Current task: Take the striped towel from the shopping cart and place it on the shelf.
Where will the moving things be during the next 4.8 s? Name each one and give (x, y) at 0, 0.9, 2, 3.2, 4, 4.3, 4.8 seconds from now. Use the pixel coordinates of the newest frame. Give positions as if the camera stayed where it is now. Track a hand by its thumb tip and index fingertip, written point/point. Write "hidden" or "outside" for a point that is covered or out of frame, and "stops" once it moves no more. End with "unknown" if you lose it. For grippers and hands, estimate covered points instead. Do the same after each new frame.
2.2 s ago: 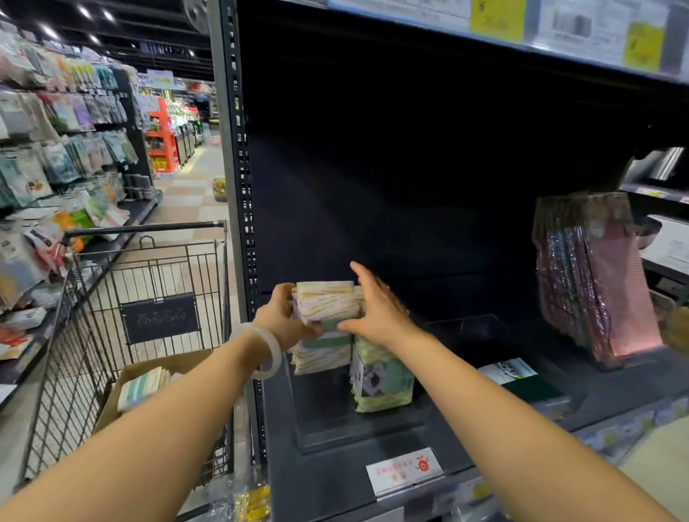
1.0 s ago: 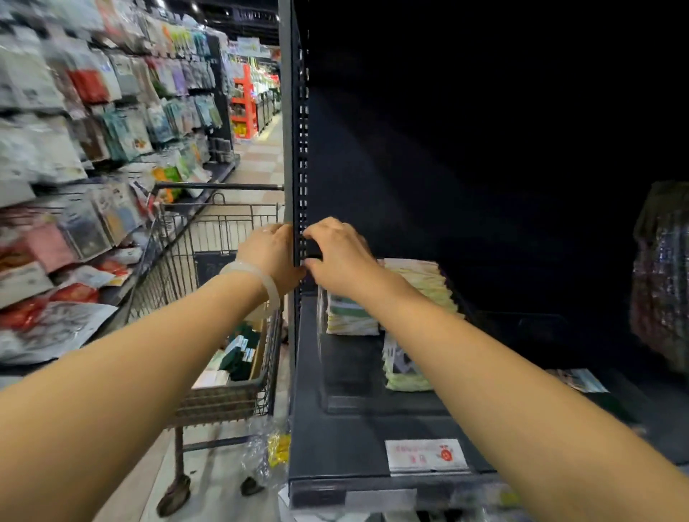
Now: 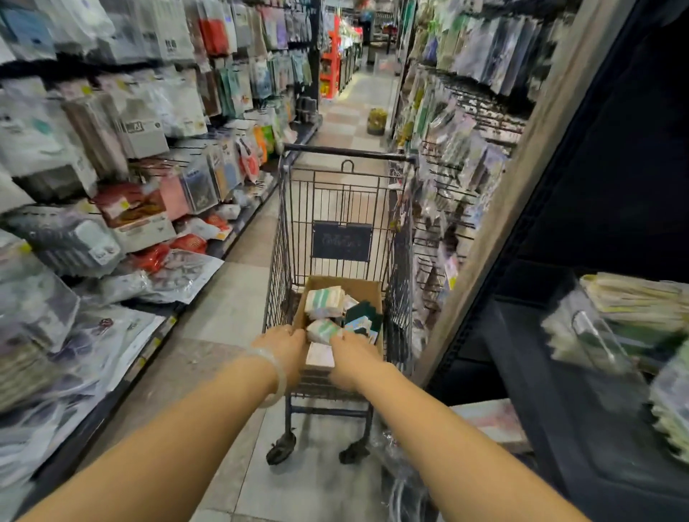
pink patterned towel pack: (320, 355) (320, 355) (315, 332) (306, 310) (297, 325) (324, 348) outside
yellow striped towel pack with green band: (324, 301) (324, 301) (324, 301) (338, 282) (362, 329) (411, 375) outside
left hand: (300, 367)/(300, 341) (313, 298)/(310, 297) (307, 320)/(302, 321) (312, 288)/(297, 300) (286, 325)/(297, 301) (298, 358)/(335, 307) outside
right hand: (334, 369)/(337, 338) (336, 301)/(337, 293) (310, 336)/(325, 309) (337, 287)/(354, 277) (359, 344)/(381, 327) (390, 399)/(428, 355) outside

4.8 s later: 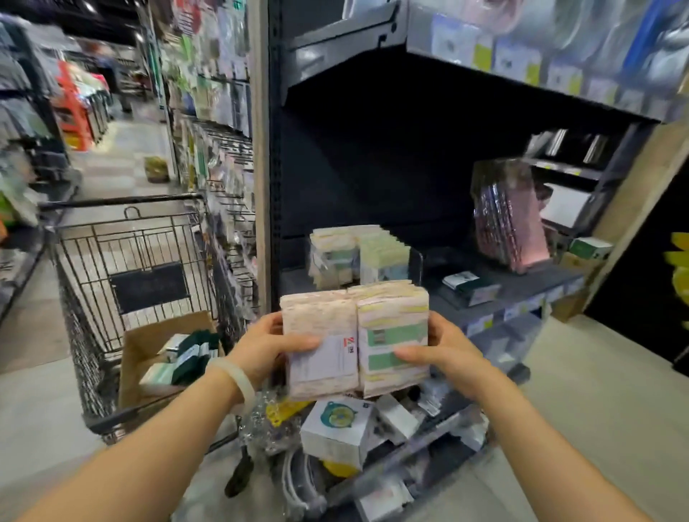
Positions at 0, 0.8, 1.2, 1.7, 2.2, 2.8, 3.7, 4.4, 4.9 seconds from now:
pink patterned towel pack: (320, 343) (383, 251) (363, 254) (355, 268) (354, 268) (352, 265) (350, 248) stops
yellow striped towel pack with green band: (392, 339) (446, 262) (420, 263) (405, 277) (409, 279) (404, 275) (355, 294) (360, 289) (362, 283)
left hand: (323, 350)/(313, 322) (384, 251)/(353, 223) (363, 260)/(333, 223) (352, 275)/(334, 235) (354, 276)/(334, 239) (351, 273)/(342, 240) (351, 250)/(343, 240) (336, 250)/(326, 238) (286, 330)/(269, 314)
right hand: (388, 354)/(398, 316) (449, 275)/(452, 254) (425, 273)/(422, 252) (415, 284)/(410, 258) (423, 285)/(408, 259) (419, 280)/(405, 256) (364, 298)/(362, 265) (365, 287)/(366, 240) (305, 319)/(284, 302)

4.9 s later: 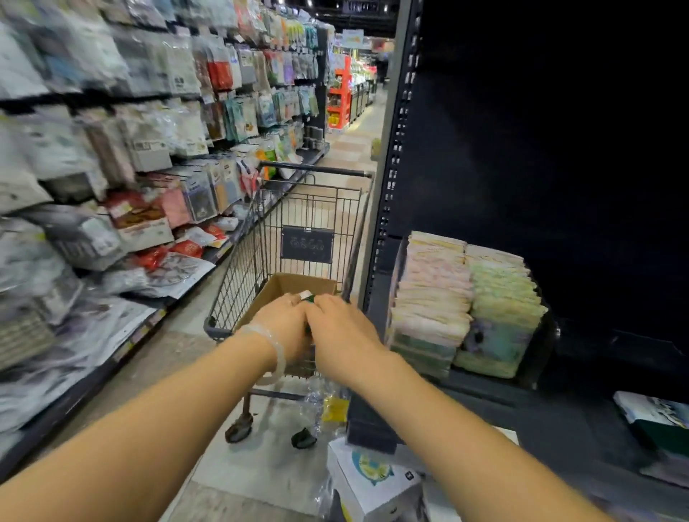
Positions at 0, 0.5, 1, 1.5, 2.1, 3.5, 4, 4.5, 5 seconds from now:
yellow striped towel pack with green band: (278, 316) (278, 316) (278, 316) (278, 316) (281, 312) (265, 263) (217, 274) (229, 279) (396, 430)
multicolor towel pack with dark label: (302, 297) (302, 297) (302, 297) (302, 297) (300, 293) (298, 248) (255, 272) (274, 285) (533, 494)
left hand: (312, 337)/(312, 311) (202, 353)/(208, 328) (204, 333)/(210, 319) (248, 298)/(250, 297) (279, 311)/(275, 319) (270, 259)/(256, 259) (214, 262)/(220, 263) (216, 262)/(246, 263) (403, 421)/(416, 403)
right hand: (317, 337)/(308, 307) (230, 349)/(232, 329) (236, 340)/(240, 322) (270, 297)/(273, 292) (292, 293)/(311, 287) (285, 249)/(313, 243) (245, 267)/(286, 262) (262, 290)/(313, 270) outside/(588, 479)

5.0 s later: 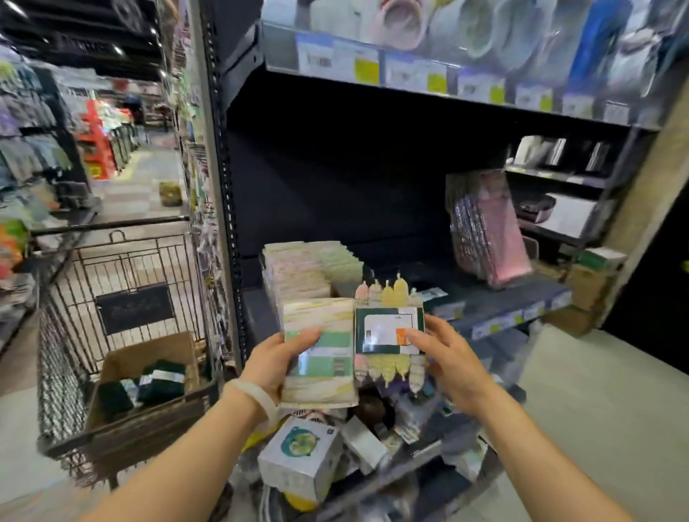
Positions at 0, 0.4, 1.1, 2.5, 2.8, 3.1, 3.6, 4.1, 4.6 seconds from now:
yellow striped towel pack with green band: (319, 352) (301, 283) (255, 256) (275, 242) (284, 242) (311, 244) (370, 275) (352, 283) (350, 282)
multicolor towel pack with dark label: (389, 332) (366, 260) (316, 203) (319, 236) (324, 237) (335, 234) (328, 234) stops
left hand: (322, 335)/(322, 333) (304, 265)/(303, 270) (257, 235)/(252, 243) (281, 224)/(271, 233) (285, 226)/(279, 231) (316, 227)/(302, 233) (379, 287)/(353, 256) (350, 290)/(323, 249) (344, 284)/(322, 254)
right hand: (402, 335)/(404, 317) (378, 261)/(385, 246) (315, 225)/(330, 188) (341, 258)/(341, 230) (354, 254)/(344, 235) (362, 248)/(353, 238) (381, 290)/(367, 252) (358, 288)/(349, 251) (354, 285)/(348, 251)

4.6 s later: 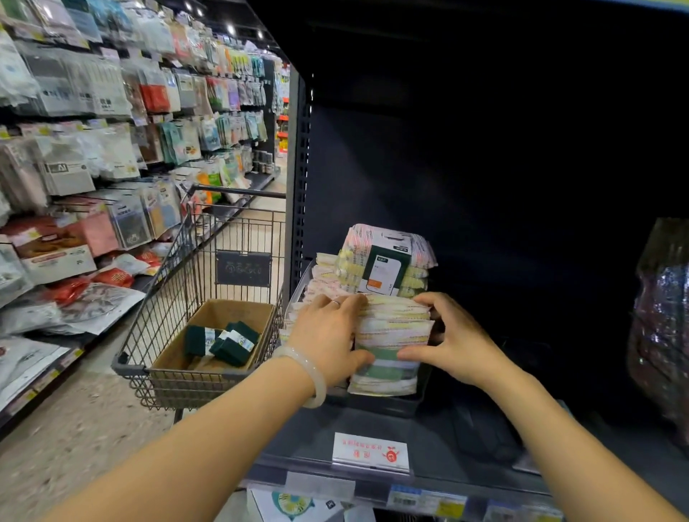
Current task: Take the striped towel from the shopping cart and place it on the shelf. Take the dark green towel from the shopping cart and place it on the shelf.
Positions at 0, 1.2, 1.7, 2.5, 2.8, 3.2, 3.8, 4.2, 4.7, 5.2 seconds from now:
yellow striped towel pack with green band: (390, 347) (391, 355) (389, 366) stops
multicolor towel pack with dark label: (385, 263) (385, 263) (390, 263) (377, 280) (373, 283) (373, 284) (377, 280) stops
left hand: (377, 348)/(367, 291) (391, 371)/(374, 313) (364, 257)/(353, 254) (349, 255)/(333, 283) (352, 285)/(327, 275) (340, 302)/(306, 264) (196, 418)/(189, 350) (121, 415)/(120, 358) (71, 364)/(88, 325) (161, 319)/(168, 308)
right hand: (395, 354)/(407, 300) (392, 372)/(407, 318) (409, 271)/(422, 255) (402, 279)/(407, 273) (397, 284)/(403, 270) (404, 294)/(430, 271) (195, 430)/(192, 370) (132, 425)/(131, 370) (101, 373)/(117, 343) (191, 323)/(201, 313)

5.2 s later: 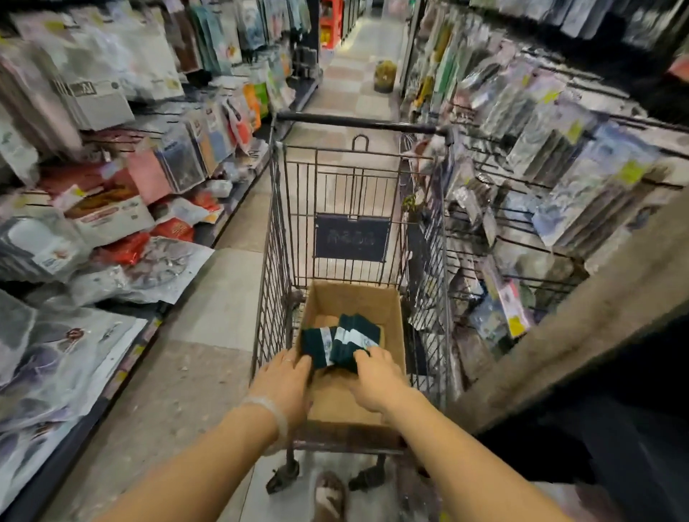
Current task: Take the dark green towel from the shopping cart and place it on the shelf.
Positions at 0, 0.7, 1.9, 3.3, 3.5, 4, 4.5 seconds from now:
dark green towel pack: (361, 341) (361, 337) (365, 319) hidden hidden hidden hidden
dark green towel pack: (342, 339) (342, 332) (330, 325) outside hidden hidden outside
left hand: (318, 391)/(316, 359) (348, 344)/(343, 339) (324, 309)/(321, 311) outside unknown
right hand: (353, 382)/(356, 353) (362, 344)/(373, 343) (374, 323)/(372, 323) unknown

